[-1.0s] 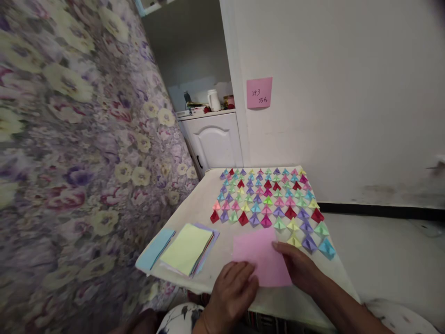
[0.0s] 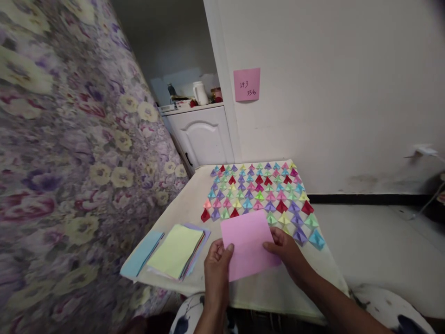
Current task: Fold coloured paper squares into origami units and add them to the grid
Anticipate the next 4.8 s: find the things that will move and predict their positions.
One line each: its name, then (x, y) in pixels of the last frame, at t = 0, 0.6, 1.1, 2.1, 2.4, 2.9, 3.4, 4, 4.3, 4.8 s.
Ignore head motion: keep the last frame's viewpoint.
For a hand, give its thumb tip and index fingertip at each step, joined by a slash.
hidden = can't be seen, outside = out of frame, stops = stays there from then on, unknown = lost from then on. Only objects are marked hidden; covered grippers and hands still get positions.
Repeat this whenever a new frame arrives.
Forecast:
pink paper square: (250, 244) (250, 239) (249, 239) (254, 256) (254, 245) (267, 272) (260, 259) (259, 260) (259, 260) (255, 262)
left hand: (233, 245)/(230, 239) (240, 249)/(235, 237) (238, 249)/(239, 247) (229, 244)/(231, 238) (233, 246)/(241, 245) (249, 254)/(248, 253) (245, 253)/(240, 246) (245, 254)/(240, 247) (246, 254)/(242, 248) (243, 250)/(240, 252)
right hand: (265, 244)/(261, 231) (267, 242)/(263, 222) (267, 240)/(263, 237) (266, 243)/(269, 249) (267, 237)/(268, 243) (263, 252)/(267, 257) (262, 244)/(267, 251) (261, 245)/(265, 253) (261, 244)/(265, 253) (258, 250)/(263, 258)

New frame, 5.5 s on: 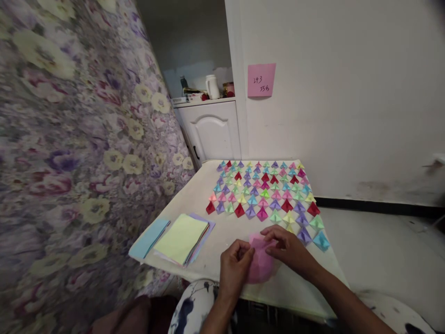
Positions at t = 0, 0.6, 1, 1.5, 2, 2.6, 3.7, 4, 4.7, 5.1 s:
pink paper square: (261, 258) (260, 257) (259, 266) (260, 271) (257, 269) (256, 265) (254, 261) (254, 258) (256, 262) (258, 265)
left hand: (254, 249)/(253, 253) (253, 247)/(251, 253) (251, 246)/(247, 247) (257, 250)/(254, 243) (258, 255)/(259, 256) (260, 256)/(261, 252) (260, 254)/(260, 256) (260, 253)/(259, 255) (262, 257)/(262, 256) (264, 261)/(266, 258)
right hand: (268, 250)/(266, 245) (269, 248)/(270, 245) (265, 248)/(264, 237) (261, 253)/(261, 253) (261, 255)/(261, 257) (261, 252)/(272, 258) (260, 256)/(269, 261) (261, 255)/(270, 261) (265, 247)/(272, 252) (262, 249)/(265, 253)

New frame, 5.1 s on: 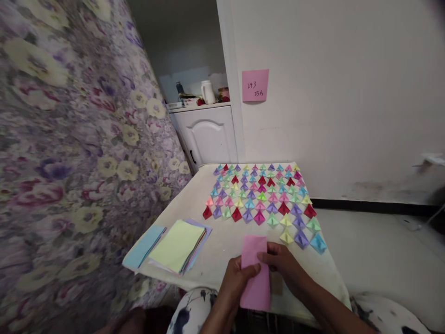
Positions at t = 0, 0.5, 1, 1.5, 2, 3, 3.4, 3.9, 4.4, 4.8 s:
pink paper square: (255, 272) (257, 275) (256, 275) (260, 282) (252, 271) (256, 241) (256, 244) stops
left hand: (262, 267)/(264, 264) (264, 273)/(267, 267) (263, 273)/(265, 268) (265, 279)/(265, 279) (260, 270)/(262, 265) (248, 253)/(249, 250) (253, 257)/(252, 264) (256, 258)/(256, 261) (243, 257)/(241, 266) (233, 260)/(235, 269)
right hand: (259, 255)/(262, 258) (265, 242)/(275, 254) (261, 249)/(262, 255) (267, 238)/(272, 248) (257, 260)/(263, 266) (261, 244)/(265, 251) (258, 251)/(261, 256) (259, 254)/(260, 258) (260, 252)/(263, 256) (260, 256)/(264, 260)

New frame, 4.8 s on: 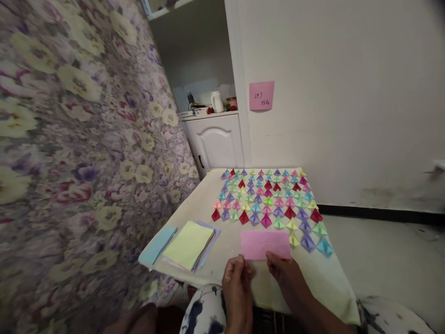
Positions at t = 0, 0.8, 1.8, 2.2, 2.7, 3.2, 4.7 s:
pink paper square: (265, 245) (252, 258) (246, 254) (243, 250) (248, 252) (249, 247) (251, 252)
left hand: (243, 257)/(245, 264) (250, 264)/(250, 264) (253, 253)/(254, 252) (249, 250)/(246, 242) (256, 252)/(256, 249) (257, 252)/(261, 257) (263, 256)/(266, 262)
right hand: (268, 254)/(272, 258) (268, 263)/(270, 269) (264, 255)/(264, 261) (275, 252)/(272, 240) (271, 264)/(262, 262) (269, 254)/(273, 261) (269, 253)/(275, 262)

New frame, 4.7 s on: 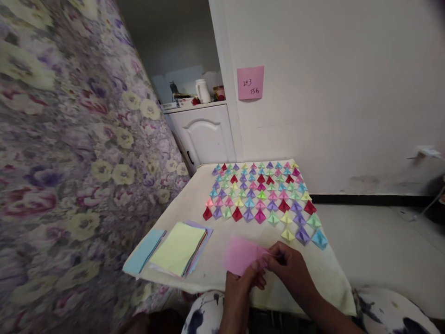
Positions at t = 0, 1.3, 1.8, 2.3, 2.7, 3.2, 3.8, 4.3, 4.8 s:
pink paper square: (245, 256) (241, 254) (237, 253) (236, 252) (236, 253) (239, 253) (257, 259) (259, 256) (257, 261)
left hand: (257, 260)/(261, 266) (253, 259)/(255, 266) (248, 257)/(254, 272) (244, 256)/(250, 272) (246, 257)/(252, 272) (248, 259)/(252, 269) (262, 265)/(265, 279) (255, 261)/(253, 278) (250, 257)/(255, 258)
right hand: (264, 256)/(270, 264) (265, 257)/(272, 262) (265, 258)/(269, 252) (267, 260)/(267, 248) (263, 260)/(268, 260) (264, 259)/(271, 261) (262, 263)/(271, 269) (266, 257)/(278, 264) (264, 263)/(275, 269)

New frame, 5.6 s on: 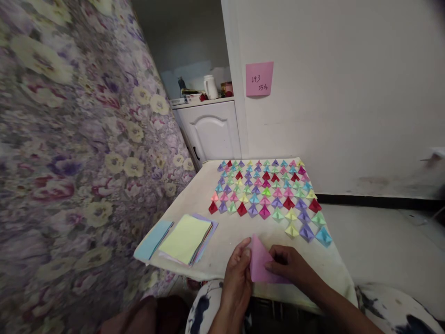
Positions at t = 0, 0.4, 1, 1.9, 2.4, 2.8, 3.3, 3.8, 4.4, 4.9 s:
left hand: (251, 249)/(251, 241) (255, 248)/(261, 251) (258, 253)/(261, 258) (257, 251)/(259, 249) (257, 250)/(260, 251) (257, 251)/(258, 251) (251, 248)/(256, 252) (254, 249)/(258, 257) (258, 251)/(261, 261) (263, 255)/(266, 260)
right hand: (266, 265)/(274, 270) (267, 265)/(275, 269) (270, 263)/(276, 265) (271, 259)/(273, 259) (270, 255)/(273, 258) (269, 257)/(270, 256) (270, 259)/(273, 259) (270, 260)/(273, 261) (270, 258)/(273, 259) (269, 255)/(273, 256)

